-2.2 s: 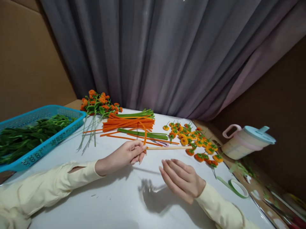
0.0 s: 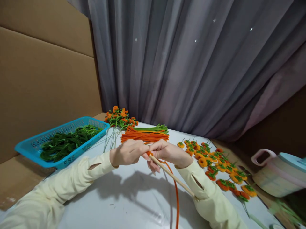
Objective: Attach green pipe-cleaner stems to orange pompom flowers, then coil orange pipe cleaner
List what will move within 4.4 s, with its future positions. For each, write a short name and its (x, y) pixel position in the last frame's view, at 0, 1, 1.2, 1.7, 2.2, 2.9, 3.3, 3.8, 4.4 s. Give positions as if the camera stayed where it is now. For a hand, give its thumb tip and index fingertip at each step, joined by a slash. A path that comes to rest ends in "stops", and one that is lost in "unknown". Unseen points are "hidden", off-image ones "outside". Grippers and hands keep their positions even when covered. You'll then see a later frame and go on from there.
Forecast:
wooden stick: (172, 176) (156, 152) (173, 165) (185, 153) (164, 141) (176, 176) (177, 158) (178, 154) (171, 140)
orange pipe cleaner: (177, 194) (192, 211) (197, 209) (166, 154) (145, 180) (196, 173) (172, 171) (169, 180) (158, 164)
left hand: (144, 151)/(151, 153) (151, 144)/(146, 148) (152, 144)/(149, 151) (152, 136)/(149, 146) (150, 138)/(148, 141) (160, 149)/(156, 157) (159, 149)/(158, 153) (158, 149)/(162, 154) (153, 137)/(153, 141)
right hand: (150, 155)/(150, 162) (164, 153)/(160, 157) (161, 146)/(168, 152) (153, 140)/(154, 149) (150, 149)/(152, 155) (159, 155)/(167, 164) (159, 156)/(157, 164) (157, 155)/(158, 158) (165, 158)/(161, 144)

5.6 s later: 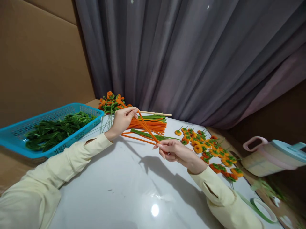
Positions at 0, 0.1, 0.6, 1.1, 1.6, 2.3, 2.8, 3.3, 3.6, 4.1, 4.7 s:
wooden stick: (155, 113) (153, 114) (152, 117) (155, 121) (152, 120) (166, 141) (175, 150) hidden hidden hidden (169, 165)
orange pipe cleaner: (154, 141) (156, 142) (136, 145) (177, 129) (195, 120) (190, 125) (188, 201) (204, 219) (204, 219) (197, 216) (188, 226)
left hand: (138, 109)/(139, 112) (138, 109)/(139, 114) (140, 116)/(137, 122) (146, 124)/(142, 130) (144, 121)/(139, 127) (155, 134)/(148, 142) (157, 137)/(153, 147) (164, 140)/(153, 153) (164, 142)/(160, 151) (160, 141)/(159, 150) (159, 155)/(152, 161)
right hand: (158, 145)/(155, 151) (159, 144)/(158, 151) (178, 137)/(168, 135) (186, 120)/(186, 122) (187, 121)/(189, 122) (183, 135)/(182, 118) (186, 141)/(180, 132) (163, 148)/(159, 146) (166, 147)/(164, 155) (165, 146)/(162, 147) outside

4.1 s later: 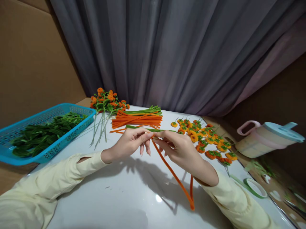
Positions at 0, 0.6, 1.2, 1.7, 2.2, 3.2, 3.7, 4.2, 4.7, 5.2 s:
wooden stick: hidden (166, 158) (169, 166) (170, 179) (164, 179) (165, 183) (174, 199) (174, 198) (173, 199) (172, 201)
orange pipe cleaner: (191, 204) (187, 211) (192, 223) outside (176, 210) outside outside outside outside outside
red-handled pliers: (296, 209) (296, 209) outside (195, 189) (174, 183) (176, 183) (177, 181) (177, 179) (176, 179) (174, 178)
left hand: (153, 135)/(153, 144) (155, 149)/(149, 155) (159, 152)/(151, 160) (157, 158)/(153, 166) (157, 164)/(155, 172) stops
right hand: (159, 140)/(156, 140) (303, 222)/(299, 203) outside (193, 191)/(190, 186) (171, 186)/(176, 179) (174, 187)/(177, 184) (171, 182)/(175, 179) (172, 181)/(176, 178) (174, 181)/(176, 176) (179, 181)/(176, 180)

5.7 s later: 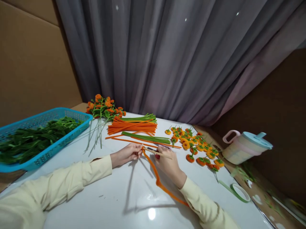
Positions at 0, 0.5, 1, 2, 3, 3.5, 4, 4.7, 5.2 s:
wooden stick: (157, 153) (157, 150) (158, 154) (160, 156) (160, 158) stops
orange pipe cleaner: (158, 183) (148, 186) (158, 177) (141, 200) (132, 218) (136, 214) (128, 219) (131, 220) (129, 228)

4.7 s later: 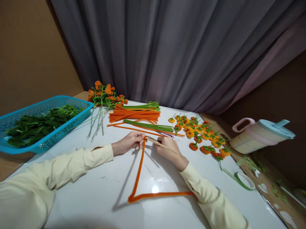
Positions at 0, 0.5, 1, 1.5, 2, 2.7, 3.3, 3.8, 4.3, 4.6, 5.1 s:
wooden stick: (161, 146) (161, 147) (161, 147) (162, 148) (161, 149) (160, 154) (162, 154) (164, 149) (160, 144) (160, 157) (161, 164)
orange pipe cleaner: (131, 199) (129, 206) (131, 204) (138, 204) (133, 206) (148, 208) (149, 205) (159, 208) (175, 190) (206, 156) (149, 154)
red-handled pliers: (155, 141) (155, 142) (155, 142) (156, 142) (158, 142) (260, 203) (295, 210) outside hidden hidden hidden
left hand: (147, 137)/(143, 140) (148, 137)/(143, 142) (148, 138)/(143, 142) (148, 137)/(142, 143) (148, 138)/(142, 144) (150, 141)/(146, 145) (153, 141)/(148, 145) (149, 138)/(147, 143) (147, 140)/(150, 144) (149, 143)/(150, 149) (142, 151)/(150, 158)
right hand: (159, 144)/(158, 147) (158, 144)/(158, 144) (157, 142)/(157, 143) (158, 143)/(158, 143) (163, 144)/(162, 144) (253, 196)/(256, 197) (294, 201)/(297, 216) (181, 179)/(171, 171) (148, 152)/(149, 164) (165, 150)/(156, 153) (151, 151)/(152, 160)

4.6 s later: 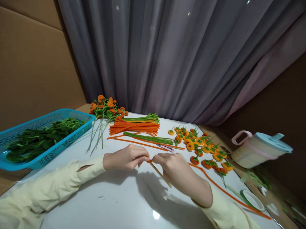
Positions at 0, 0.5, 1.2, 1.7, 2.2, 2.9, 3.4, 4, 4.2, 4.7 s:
wooden stick: (160, 174) (161, 182) (170, 170) (170, 182) (171, 166) (163, 153) (154, 163) (170, 158) (169, 155) hidden
orange pipe cleaner: (206, 173) (149, 170) (149, 160) (149, 163) (169, 180) (172, 188) (226, 192) (171, 194) (170, 196) (148, 159)
left hand: (148, 158)/(149, 164) (141, 167)/(150, 175) (150, 165)/(151, 164) (146, 162)/(150, 167) (145, 157)/(147, 159) (144, 152)/(149, 154) (149, 158)/(141, 167) (146, 150)/(145, 154) (144, 152)/(151, 149) (146, 157)/(148, 161)
right hand: (165, 165)/(156, 169) (151, 168)/(152, 177) (152, 160)/(156, 169) (151, 163)/(154, 171) (151, 159)/(150, 166) (144, 155)/(144, 165) (153, 160)/(157, 169) (148, 153)/(150, 165) (147, 153)/(149, 166) (157, 169)/(156, 174)

